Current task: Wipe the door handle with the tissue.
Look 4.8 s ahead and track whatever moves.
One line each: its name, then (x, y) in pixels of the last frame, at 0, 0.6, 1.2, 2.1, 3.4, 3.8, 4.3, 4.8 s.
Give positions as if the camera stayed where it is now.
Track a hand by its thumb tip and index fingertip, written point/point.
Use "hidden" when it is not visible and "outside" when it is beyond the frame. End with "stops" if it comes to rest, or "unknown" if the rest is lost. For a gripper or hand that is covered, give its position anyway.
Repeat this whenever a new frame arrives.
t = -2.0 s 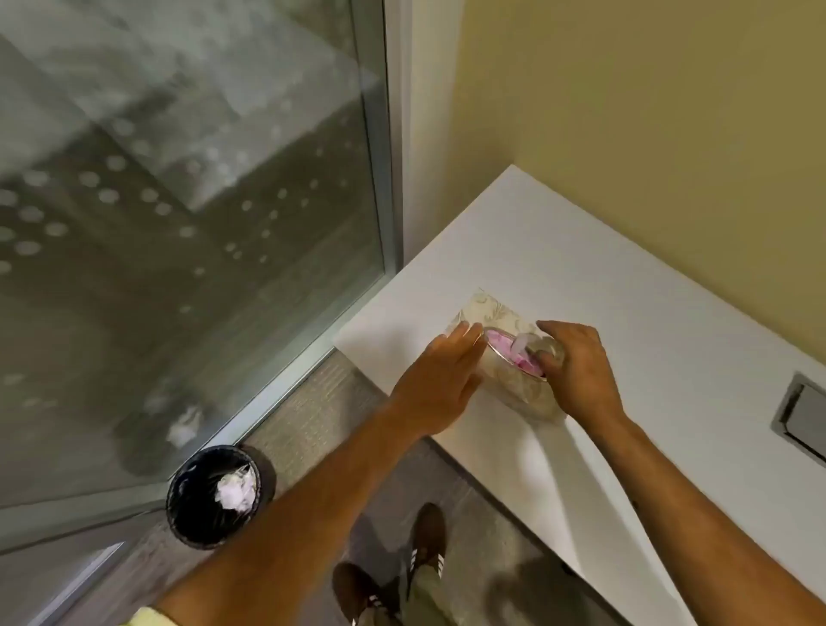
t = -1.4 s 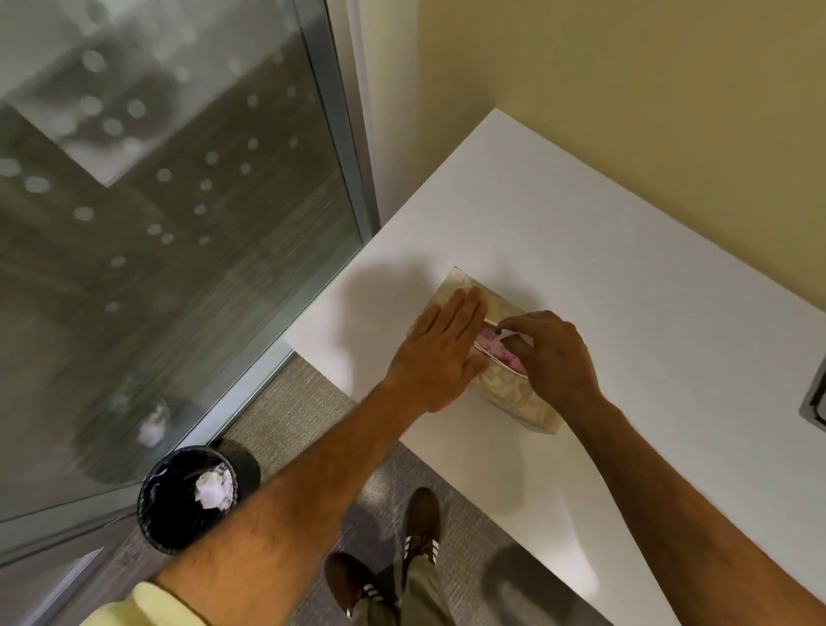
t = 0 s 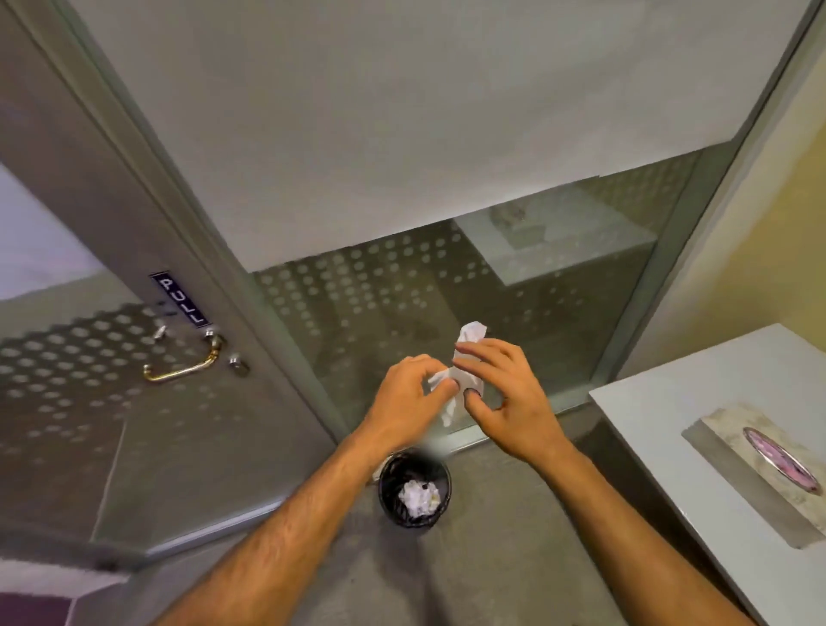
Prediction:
white tissue: (461, 373) (258, 401) (172, 342) (138, 322) (155, 341) (201, 350) (190, 350) (197, 356)
left hand: (451, 382)/(448, 393) (250, 390)/(254, 384) (114, 313)/(134, 273) (123, 320)/(143, 279) stops
right hand: (467, 390)/(456, 359) (267, 395)/(258, 375) (185, 340)/(175, 325) (146, 316)/(150, 312) (169, 339)/(161, 338) (209, 345)/(214, 343) (196, 351)/(197, 349) (208, 359)/(202, 351)

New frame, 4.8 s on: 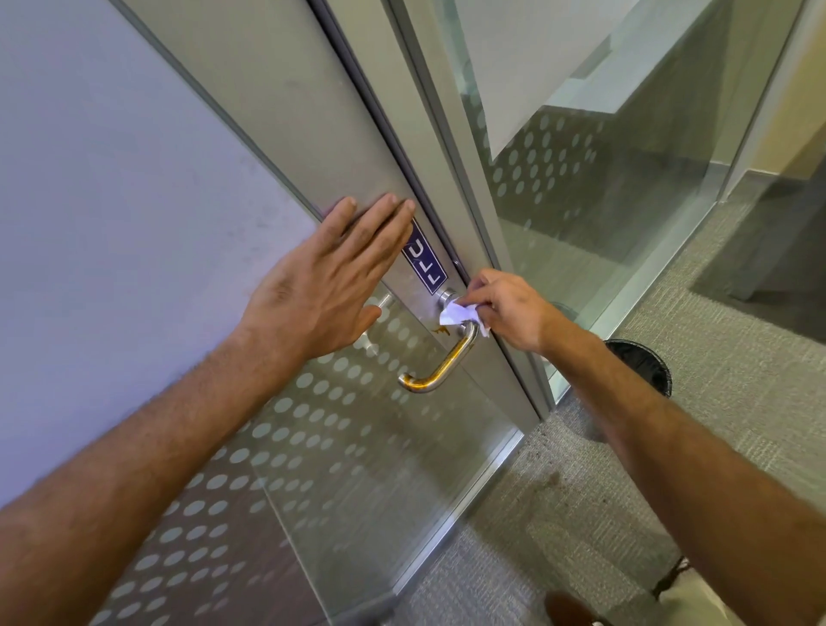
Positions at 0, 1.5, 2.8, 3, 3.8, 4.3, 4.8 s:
white tissue: (461, 315) (410, 359) (486, 336) (476, 351) (429, 338) (439, 339) (474, 315)
right hand: (482, 308)/(462, 307) (411, 340)/(407, 343) (481, 340)/(474, 334) (474, 346)/(475, 339) (429, 339)/(433, 332) (440, 346)/(445, 335) (471, 317)/(465, 311)

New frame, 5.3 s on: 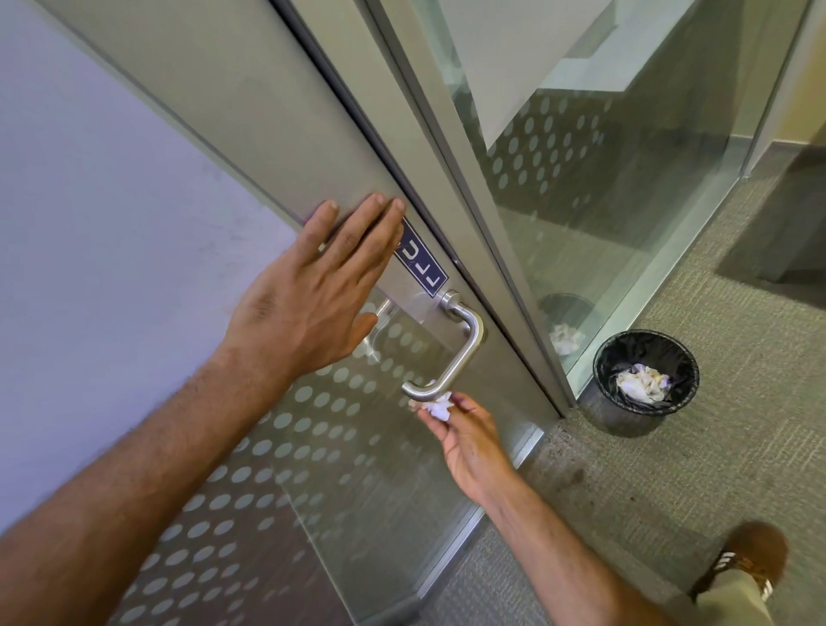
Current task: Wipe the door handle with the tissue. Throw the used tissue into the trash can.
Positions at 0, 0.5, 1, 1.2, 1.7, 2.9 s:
white tissue: (438, 407) (425, 312) (410, 313) (439, 303) (572, 284) (650, 348)
left hand: (390, 310)/(400, 206) (389, 304)/(391, 195) (389, 310)/(391, 201) (380, 302)/(387, 202) (538, 326)/(486, 243) (631, 373)/(590, 358)
right hand: (431, 406)/(428, 395) (434, 314)/(428, 302) (419, 312)/(416, 311) (451, 299)/(437, 301) (574, 280)/(560, 269) (655, 348)/(640, 338)

